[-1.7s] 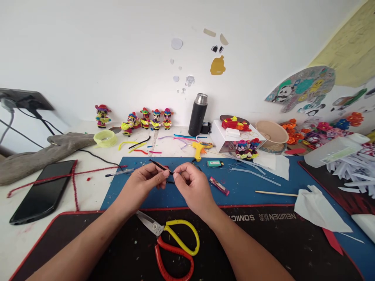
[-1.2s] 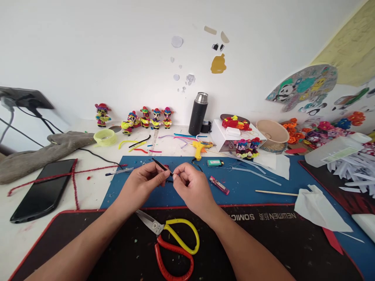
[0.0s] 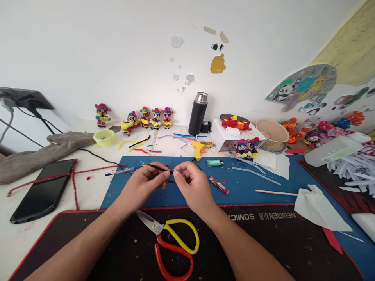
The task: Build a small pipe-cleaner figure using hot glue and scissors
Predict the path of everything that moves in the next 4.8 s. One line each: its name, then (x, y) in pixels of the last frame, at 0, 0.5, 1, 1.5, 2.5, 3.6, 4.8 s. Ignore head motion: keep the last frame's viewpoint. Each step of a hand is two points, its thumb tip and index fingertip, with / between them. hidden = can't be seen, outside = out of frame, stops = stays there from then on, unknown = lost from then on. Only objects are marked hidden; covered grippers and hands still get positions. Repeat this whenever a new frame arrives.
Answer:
black pipe cleaner piece: (161, 168) (159, 167) (160, 168) (161, 167) (161, 165) (160, 167) (155, 162)
left hand: (174, 171)/(169, 175) (172, 169)/(168, 172) (173, 171)/(168, 172) (172, 171)/(168, 176) (172, 170)/(164, 179) (171, 170)/(167, 174) (164, 165)/(159, 174)

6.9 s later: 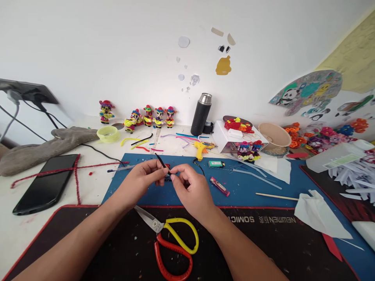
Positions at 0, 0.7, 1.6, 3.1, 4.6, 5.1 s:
left hand: (171, 169)/(164, 177) (172, 171)/(164, 178) (173, 172)/(166, 178) (170, 167)/(162, 175) (173, 170)/(168, 171) (175, 171)/(168, 172)

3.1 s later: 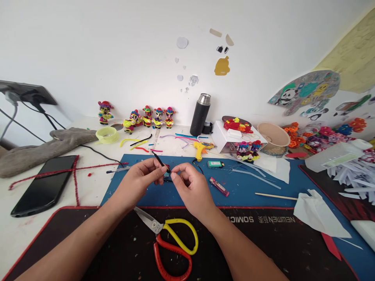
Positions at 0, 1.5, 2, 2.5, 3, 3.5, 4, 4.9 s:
black pipe cleaner piece: (161, 162) (160, 166) (160, 166) (160, 166) (160, 166) (157, 162) (145, 153) (147, 157)
left hand: (169, 167)/(161, 176) (172, 171)/(167, 172) (173, 172)/(167, 173) (174, 171)/(167, 172) (174, 171)/(168, 174) (169, 167)/(164, 169) (156, 156)/(153, 163) (162, 160)/(155, 168)
right hand: (172, 174)/(172, 175) (174, 174)/(174, 176) (173, 173)/(173, 175) (175, 171)/(173, 173) (173, 171)/(172, 175) (174, 170)/(174, 177) (167, 177)/(167, 182) (217, 187)/(218, 185)

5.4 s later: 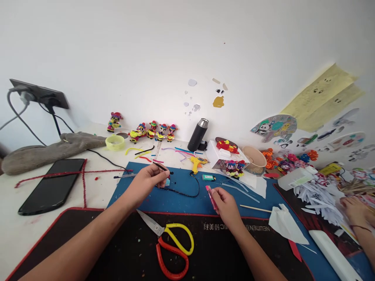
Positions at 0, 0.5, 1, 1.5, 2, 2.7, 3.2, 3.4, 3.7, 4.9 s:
black pipe cleaner piece: (162, 168) (164, 171) (161, 166) (161, 168) (163, 170) (167, 177) (167, 177) (166, 176) (165, 177) (167, 184)
pink lighter: (212, 198) (180, 190) (176, 184) (183, 184) (180, 185) (177, 188) (177, 189) (176, 187) (178, 186) (175, 196)
left hand: (174, 171)/(165, 178) (174, 173)/(171, 177) (169, 169)/(166, 172) (169, 171)/(164, 173) (173, 174)/(166, 177) (175, 179)/(160, 186) (174, 180)/(164, 184) (173, 179)/(166, 183) (173, 180)/(166, 183) (175, 189)/(159, 190)
right hand: (209, 188)/(210, 198) (179, 179)/(178, 189) (175, 169)/(172, 180) (182, 172)/(176, 182) (174, 180)/(174, 195) (168, 187)/(177, 196) (165, 189)/(176, 197) (168, 186)/(173, 196) (167, 186)/(175, 195) (167, 196)/(173, 202)

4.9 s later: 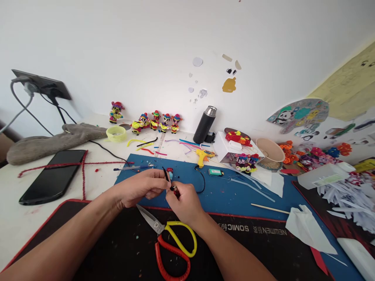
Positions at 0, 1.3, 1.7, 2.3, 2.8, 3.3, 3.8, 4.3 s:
black pipe cleaner piece: (168, 179) (167, 178) (167, 176) (165, 173) (167, 174) (166, 172) (165, 166) (166, 168)
pink lighter: (176, 192) (176, 191) (177, 190) (176, 190) (175, 190) (174, 193) (185, 179) (186, 177)
left hand: (176, 185)/(159, 186) (174, 185)/(159, 186) (176, 182)/(163, 182) (175, 179)/(162, 180) (176, 178)/(162, 181) (177, 176)/(165, 180) (177, 171)/(169, 173) (176, 172)/(170, 174)
right hand: (168, 191)/(175, 198) (168, 191)/(174, 199) (169, 189)/(176, 197) (168, 188)/(176, 197) (167, 189)/(175, 198) (163, 192)/(174, 200) (174, 175)/(177, 184) (176, 172)/(178, 179)

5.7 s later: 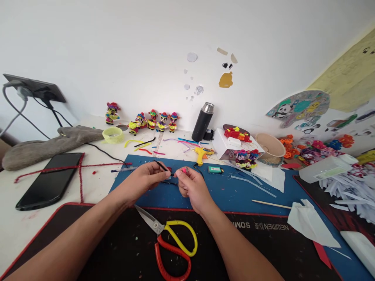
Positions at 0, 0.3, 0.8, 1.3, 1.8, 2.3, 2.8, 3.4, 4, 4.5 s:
pink lighter: (185, 173) (197, 166) (187, 171) (185, 174) (186, 173) (186, 173) (184, 176) stops
right hand: (177, 169)/(177, 177) (188, 160)/(186, 168) (177, 169)/(179, 175) (175, 172)/(178, 178) (175, 171)/(178, 178) (175, 171)/(177, 177) (173, 176)/(175, 180) stops

